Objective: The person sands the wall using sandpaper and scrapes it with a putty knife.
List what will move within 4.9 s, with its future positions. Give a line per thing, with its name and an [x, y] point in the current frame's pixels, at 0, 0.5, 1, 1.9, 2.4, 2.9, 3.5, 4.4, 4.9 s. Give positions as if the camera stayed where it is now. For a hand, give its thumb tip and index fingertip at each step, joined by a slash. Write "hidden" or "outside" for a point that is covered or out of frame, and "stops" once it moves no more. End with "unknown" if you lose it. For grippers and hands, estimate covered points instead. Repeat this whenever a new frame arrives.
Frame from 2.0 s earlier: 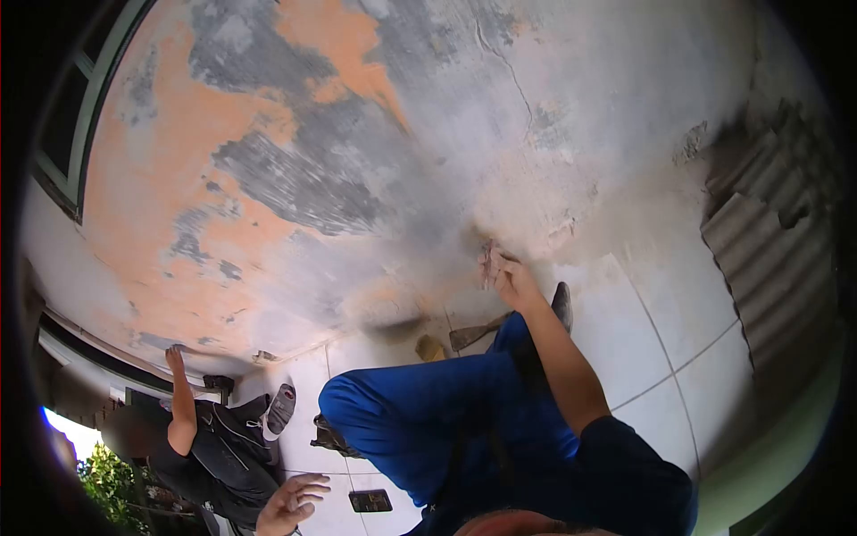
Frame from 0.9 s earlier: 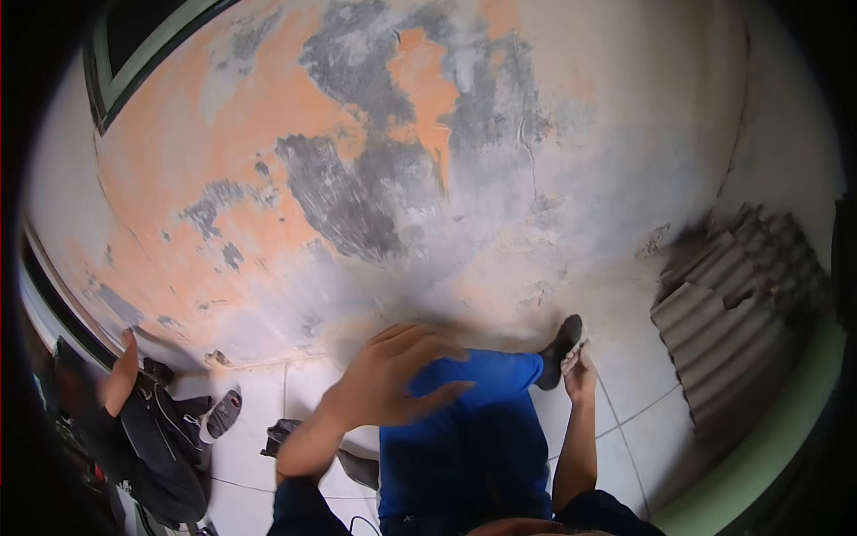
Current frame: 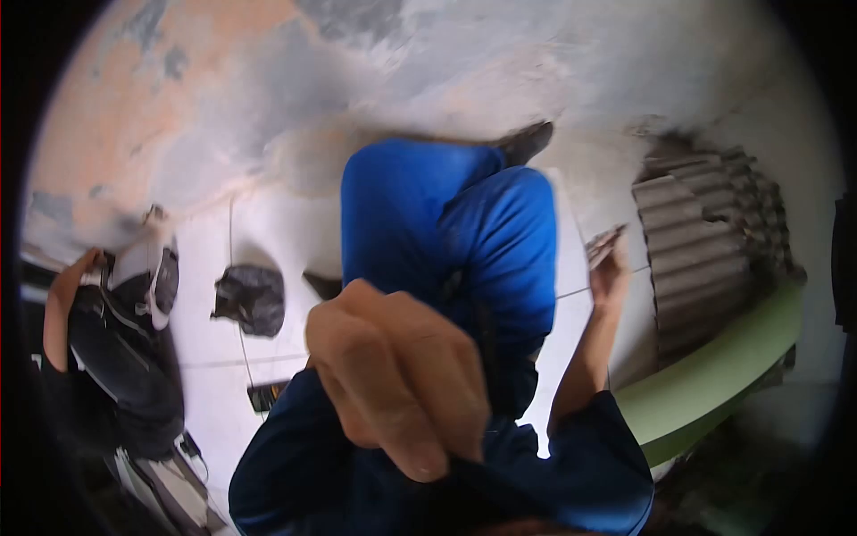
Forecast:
folded reddish-brown sandpaper: [604, 244] [632, 175] outside outside outside outside outside outside outside
left hand: [416, 472]/[419, 453] [317, 265]/[315, 243] [371, 102]/[369, 99] [394, 162]/[383, 163] [388, 161]/[380, 161] [391, 161]/[383, 163] [387, 162]/[379, 162] [387, 163]/[378, 167] [388, 158]/[379, 159]
right hand: [627, 237]/[620, 224] [653, 186]/[640, 159] outside outside outside outside outside outside outside

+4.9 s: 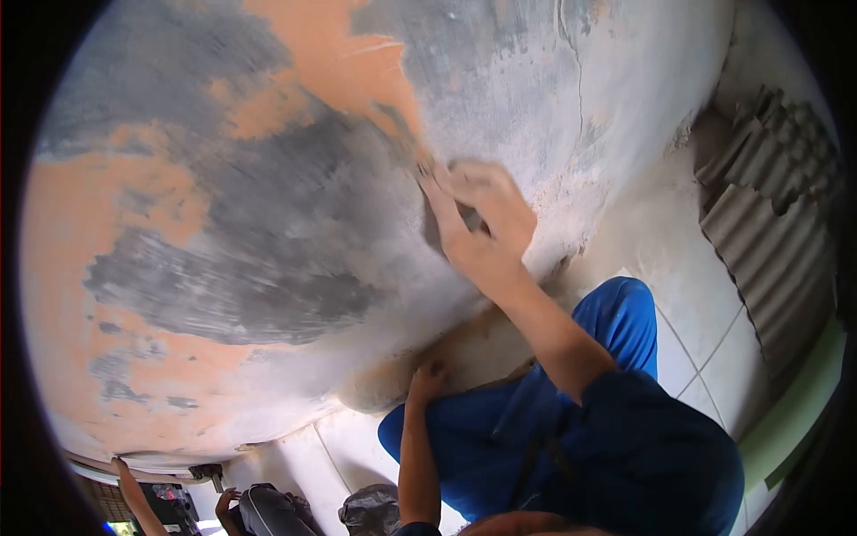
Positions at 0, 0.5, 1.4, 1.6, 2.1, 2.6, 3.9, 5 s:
folded reddish-brown sandpaper: [433, 176] [428, 179] [419, 134] [438, 179] [433, 168] [406, 110] [425, 105] [455, 198]
left hand: [453, 365]/[444, 362] [454, 368]/[446, 365] [456, 369]/[447, 366] [456, 366]/[449, 364] [454, 368]/[446, 366] [454, 370]/[446, 369] [454, 371]/[446, 369] [480, 275]/[462, 238]
right hand: [431, 182]/[443, 170] [428, 189]/[438, 175] [424, 148]/[433, 137] [441, 181]/[446, 173] [437, 169]/[442, 162] [410, 128]/[421, 113] [410, 100]/[421, 88] [456, 207]/[460, 190]

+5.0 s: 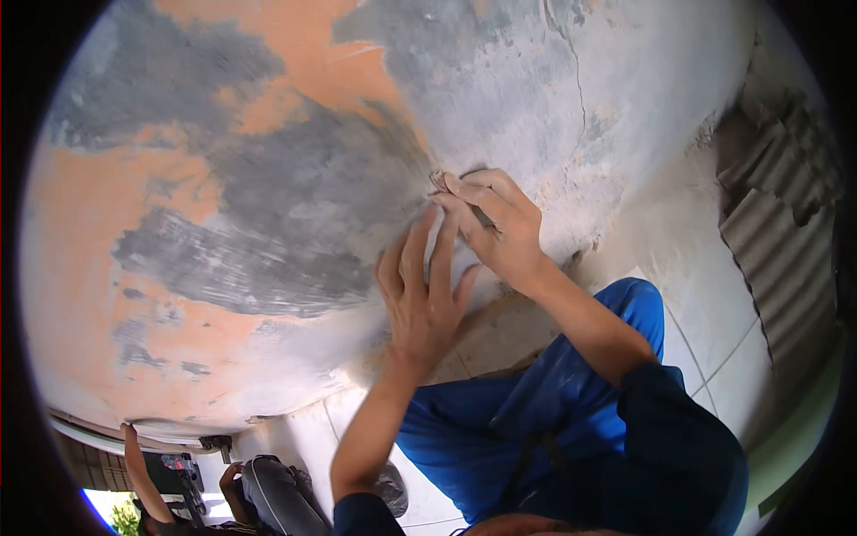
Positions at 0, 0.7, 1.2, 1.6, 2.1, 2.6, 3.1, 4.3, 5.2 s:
folded reddish-brown sandpaper: [447, 186] [399, 143] [414, 163] [414, 153] [415, 171] [352, 111] [353, 117] [410, 139] [434, 176]
left hand: [473, 261]/[453, 225] [436, 162]/[415, 113] [446, 199]/[428, 143] [441, 186]/[430, 130] [431, 201]/[427, 145] [408, 147]/[379, 81] [398, 147]/[368, 80] [438, 162]/[427, 97] [435, 199]/[444, 150]
right hand: [449, 195]/[451, 179] [482, 255]/[479, 239] [508, 382]/[504, 378] [509, 372]/[506, 363] [502, 372]/[503, 356] [506, 376]/[504, 360] [503, 375]/[502, 358] [501, 367]/[500, 353] [505, 362]/[505, 355]

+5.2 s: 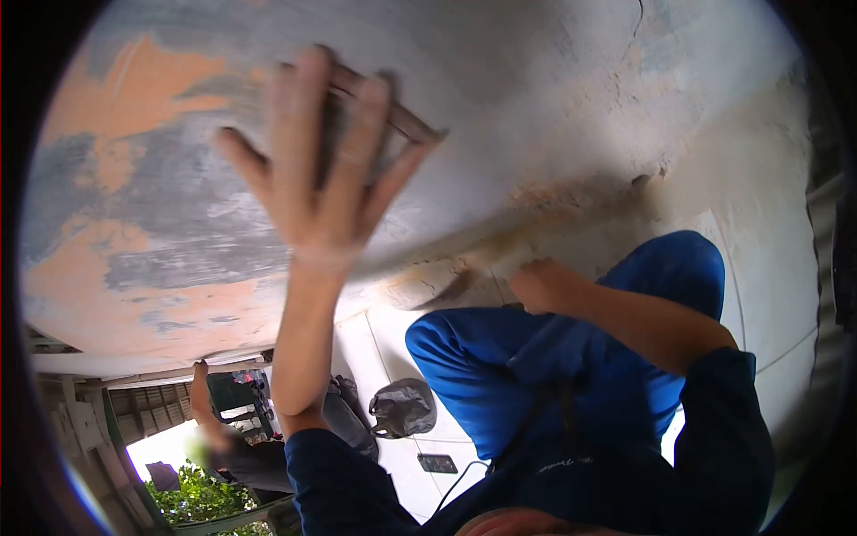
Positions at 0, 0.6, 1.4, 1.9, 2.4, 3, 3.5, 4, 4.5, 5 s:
folded reddish-brown sandpaper: [368, 114] [144, 128] [207, 111] [338, 116] [124, 127] [333, 114] [97, 139] [239, 122] [234, 137] [122, 137]
left hand: [393, 136]/[356, 80] [262, 91]/[142, 74] [295, 102]/[212, 57] [376, 134]/[333, 73] [273, 94]/[160, 58] [380, 142]/[342, 82] [202, 95]/[99, 89] [315, 124]/[216, 71] [300, 139]/[210, 93] [210, 99]/[94, 106]
right hand: [534, 304]/[535, 294] [533, 311]/[536, 295] [533, 306]/[537, 289] [532, 303]/[536, 286] [531, 308]/[537, 290] [531, 303]/[532, 282] [537, 304]/[538, 288] [528, 298]/[531, 279] [534, 295]/[540, 277] [539, 295]/[542, 280]

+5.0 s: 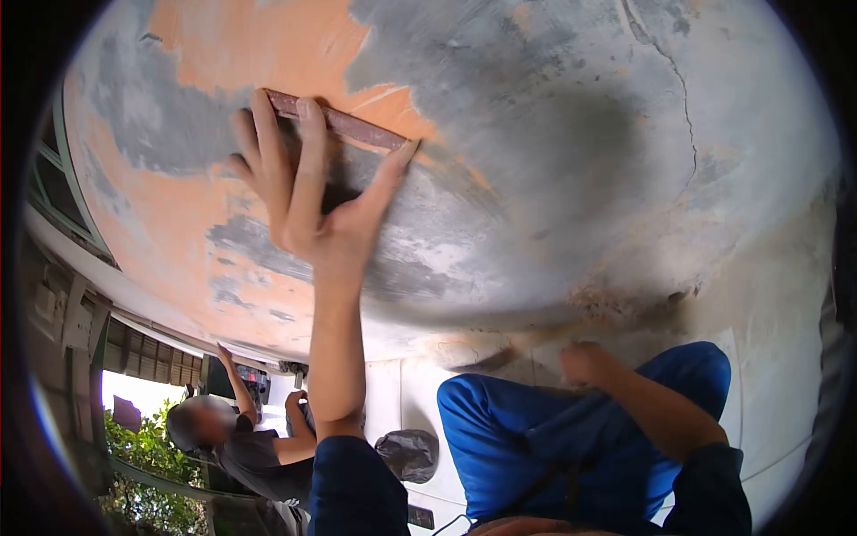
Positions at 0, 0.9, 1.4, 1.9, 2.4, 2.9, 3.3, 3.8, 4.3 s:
folded reddish-brown sandpaper: [337, 137] [424, 194] [431, 194] [438, 196] [444, 203] [443, 206] [433, 196] [394, 168] [507, 296]
left hand: [417, 151]/[322, 94] [470, 220]/[439, 169] [471, 223]/[445, 171] [483, 222]/[454, 171] [492, 226]/[440, 173] [479, 230]/[435, 169] [473, 215]/[426, 152] [454, 190]/[384, 119] [524, 327]/[501, 281]
right hand: [570, 380]/[575, 368] [567, 380]/[574, 364] [562, 383]/[570, 365] [564, 383]/[572, 367] [564, 382]/[571, 365] [564, 382]/[571, 364] [565, 379]/[571, 362] [566, 379]/[576, 366] [555, 353]/[555, 340]

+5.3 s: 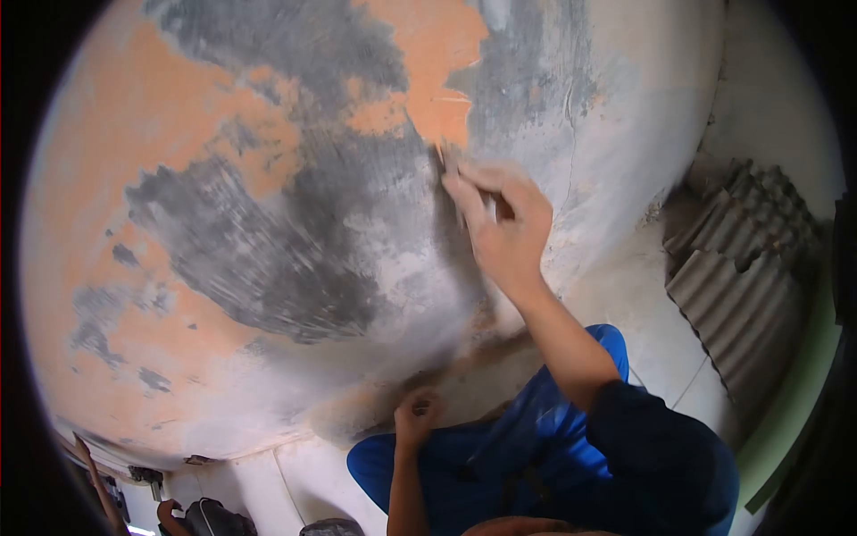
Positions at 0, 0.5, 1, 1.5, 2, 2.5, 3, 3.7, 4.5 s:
folded reddish-brown sandpaper: [455, 172] [427, 107] [429, 91] [425, 90] [448, 135] [447, 179] [449, 166] [449, 156] [440, 122]
left hand: [440, 400]/[428, 386] [428, 388]/[420, 383] [430, 391]/[424, 385] [431, 393]/[426, 387] [429, 391]/[425, 386] [435, 393]/[428, 389] [433, 394]/[427, 390] [437, 396]/[432, 390] [441, 398]/[436, 393]
right hand: [461, 182]/[464, 169] [439, 124]/[442, 114] [431, 90]/[432, 91] [415, 70]/[428, 75] [434, 119]/[455, 125] [439, 175]/[453, 166] [438, 161]/[452, 158] [445, 151]/[457, 146] [443, 129]/[451, 123]

